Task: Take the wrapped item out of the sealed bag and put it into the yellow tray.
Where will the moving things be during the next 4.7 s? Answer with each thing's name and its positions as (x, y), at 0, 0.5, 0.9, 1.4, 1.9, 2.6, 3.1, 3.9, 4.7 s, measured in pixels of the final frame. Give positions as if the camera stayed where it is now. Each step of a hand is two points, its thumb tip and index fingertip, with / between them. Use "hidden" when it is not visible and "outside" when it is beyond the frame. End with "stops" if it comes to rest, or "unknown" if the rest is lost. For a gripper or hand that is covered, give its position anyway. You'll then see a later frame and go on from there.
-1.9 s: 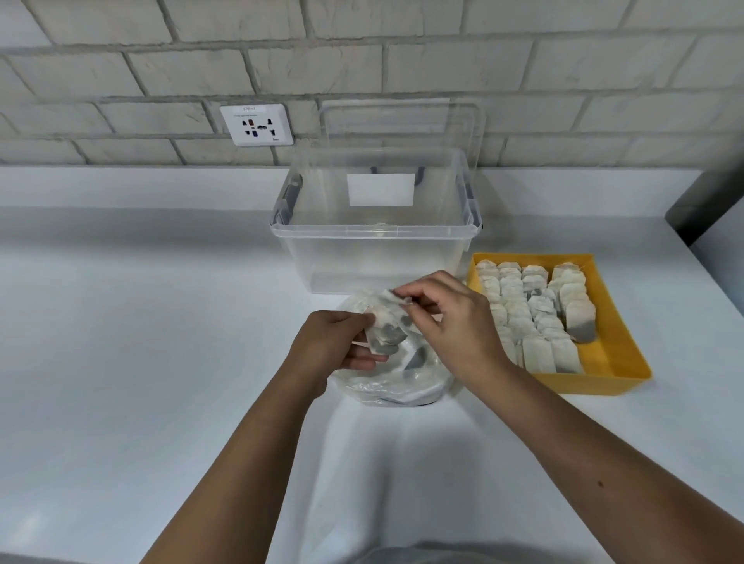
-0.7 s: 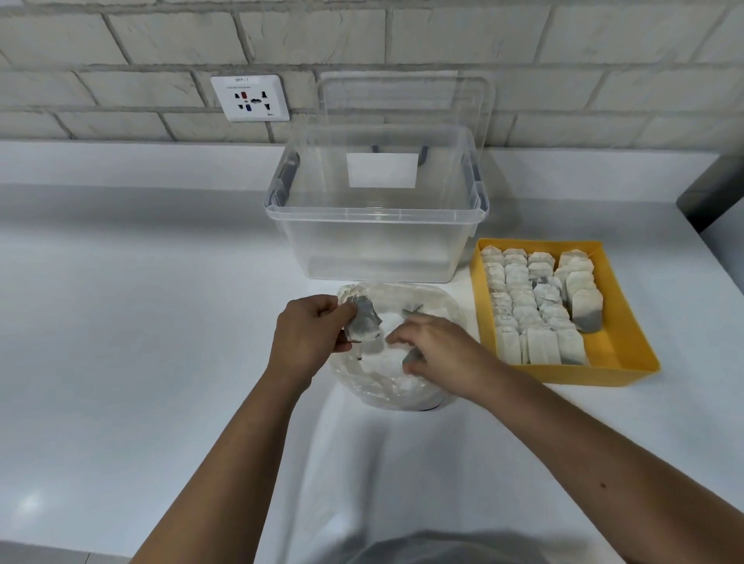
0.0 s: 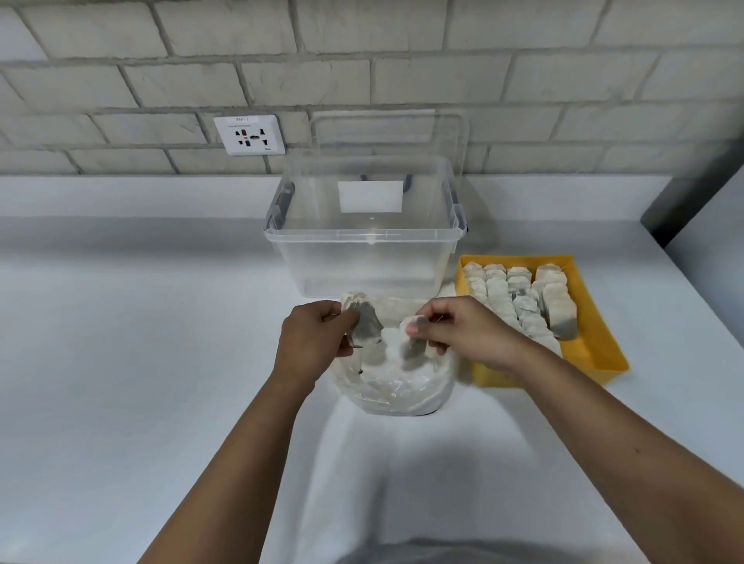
bunch of tea bags: (364, 320) (444, 329) (492, 326) (499, 324) (503, 327) (506, 322) (507, 329) (505, 324) (518, 331)
white tea bag: (413, 337) (472, 323) (576, 304) (574, 338) (570, 329) (590, 330) hidden hidden hidden
white tea bag: hidden hidden hidden hidden hidden (568, 307) (578, 349) (570, 338) (583, 335)
left hand: (353, 312)/(349, 329) (443, 315)/(450, 325) (484, 312)/(486, 325) (491, 311)/(493, 323) (499, 315)/(497, 326) (501, 311)/(497, 321) (494, 321)/(495, 329) (493, 314)/(496, 325) (518, 324)/(507, 334)
right hand: (407, 329)/(413, 332) (473, 353)/(471, 331) (586, 298)/(583, 300) (572, 317)/(575, 319) (568, 307)/(572, 299) (577, 291)/(587, 293) (578, 332)/(583, 331) (578, 316)/(587, 309) (600, 305)/(602, 303)

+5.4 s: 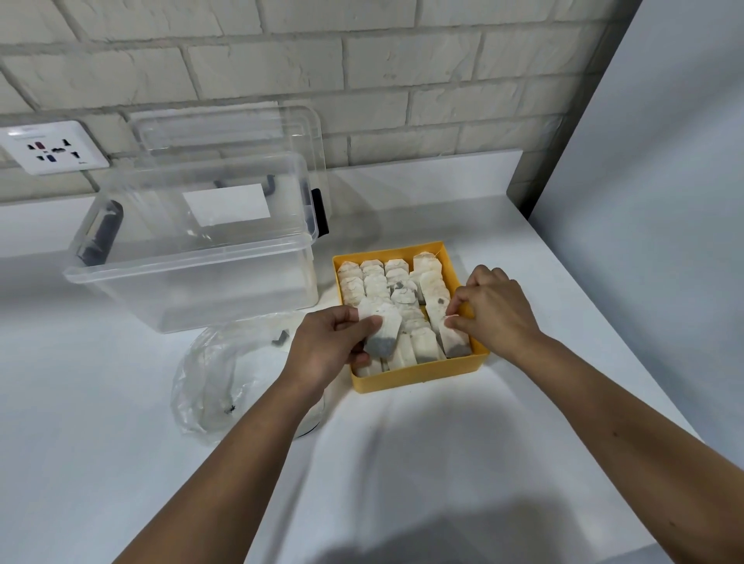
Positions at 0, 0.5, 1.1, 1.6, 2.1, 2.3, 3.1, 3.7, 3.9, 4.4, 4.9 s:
bunch of tea bags: (380, 328) (400, 329) (382, 324) (378, 322) (378, 321) (378, 321) (376, 319) (378, 319) (404, 324) (467, 342) (456, 334)
white tea bag: hidden (414, 326) (459, 341) (455, 335) (454, 336) (454, 336) (454, 338) (454, 337) (454, 337) (454, 337) hidden
left hand: (378, 318)/(369, 329) (399, 327)/(388, 332) (375, 321)/(375, 333) (370, 320)/(368, 335) (371, 320)/(370, 331) (370, 322)/(370, 331) (367, 318)/(367, 329) (372, 322)/(372, 327) (399, 330)/(399, 337) (382, 323)/(385, 325) (320, 305)/(324, 303)
right hand: (443, 317)/(448, 306) (418, 317)/(426, 312) (452, 333)/(457, 323) (451, 306)/(452, 312) (460, 361)/(456, 353) (463, 349)/(463, 346) (444, 334)/(445, 304) (437, 319)/(442, 298) (411, 322)/(411, 297) (460, 337)/(463, 325) (447, 317)/(450, 300)

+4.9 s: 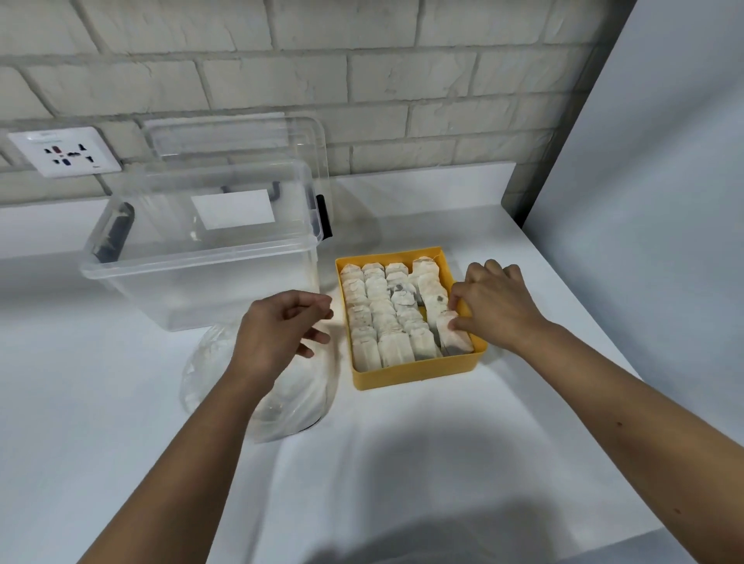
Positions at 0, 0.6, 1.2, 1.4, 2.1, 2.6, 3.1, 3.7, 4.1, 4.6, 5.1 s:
clear plastic bag: (263, 379) (265, 401) (249, 427) (246, 426) (247, 417) (251, 394) stops
white tea bag: hidden hidden hidden (270, 383) (259, 381) (252, 371) (269, 362) (345, 356) (421, 306) (462, 340) (455, 343)
white tea bag: hidden hidden hidden hidden (247, 381) (236, 376) (257, 364) (323, 355) (355, 317) (368, 320) (398, 320)
left hand: (324, 302)/(328, 301) (286, 346)/(285, 296) (228, 358)/(242, 327) (220, 363)/(234, 326) (221, 366)/(222, 358) (249, 383)/(250, 360) (264, 359)/(256, 347) (336, 354)/(333, 360) (357, 304)/(361, 315) (364, 311)/(363, 327) (394, 319)/(388, 327)
right hand: (444, 317)/(448, 302) (281, 380)/(267, 369) (284, 402)/(272, 398) (283, 387)/(285, 374) (265, 387)/(256, 363) (252, 368)/(268, 362) (270, 359)/(281, 358) (331, 339)/(328, 329) (429, 288)/(427, 288) (463, 330)/(464, 328) (405, 326)/(409, 310)

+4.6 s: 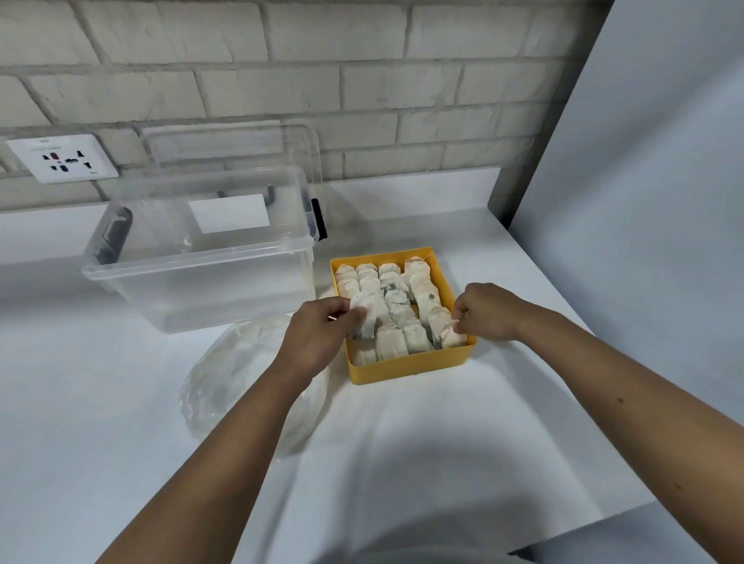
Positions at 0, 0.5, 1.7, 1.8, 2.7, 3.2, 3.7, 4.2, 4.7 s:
yellow tray: (401, 315) (401, 315) (401, 315) (401, 315) (401, 315) (398, 316) (401, 305) (400, 271) (396, 255)
white tea bag: (364, 316) (393, 314) (449, 330) (445, 327) (448, 330) (448, 322) stops
left hand: (360, 307)/(359, 323) (389, 314)/(383, 322) (358, 321)/(349, 300) (359, 324)/(344, 295) (354, 329)/(345, 303) (346, 334)/(354, 307) (349, 326)/(354, 296) (352, 290)/(356, 265) (352, 272)/(343, 252)
right hand: (454, 325)/(455, 324) (400, 320)/(403, 306) (437, 321)/(441, 312) (458, 337)/(458, 326) (440, 307)/(443, 306) (464, 305)/(462, 287) (466, 296)/(456, 287) (459, 263)/(448, 255) (451, 246)/(443, 241)

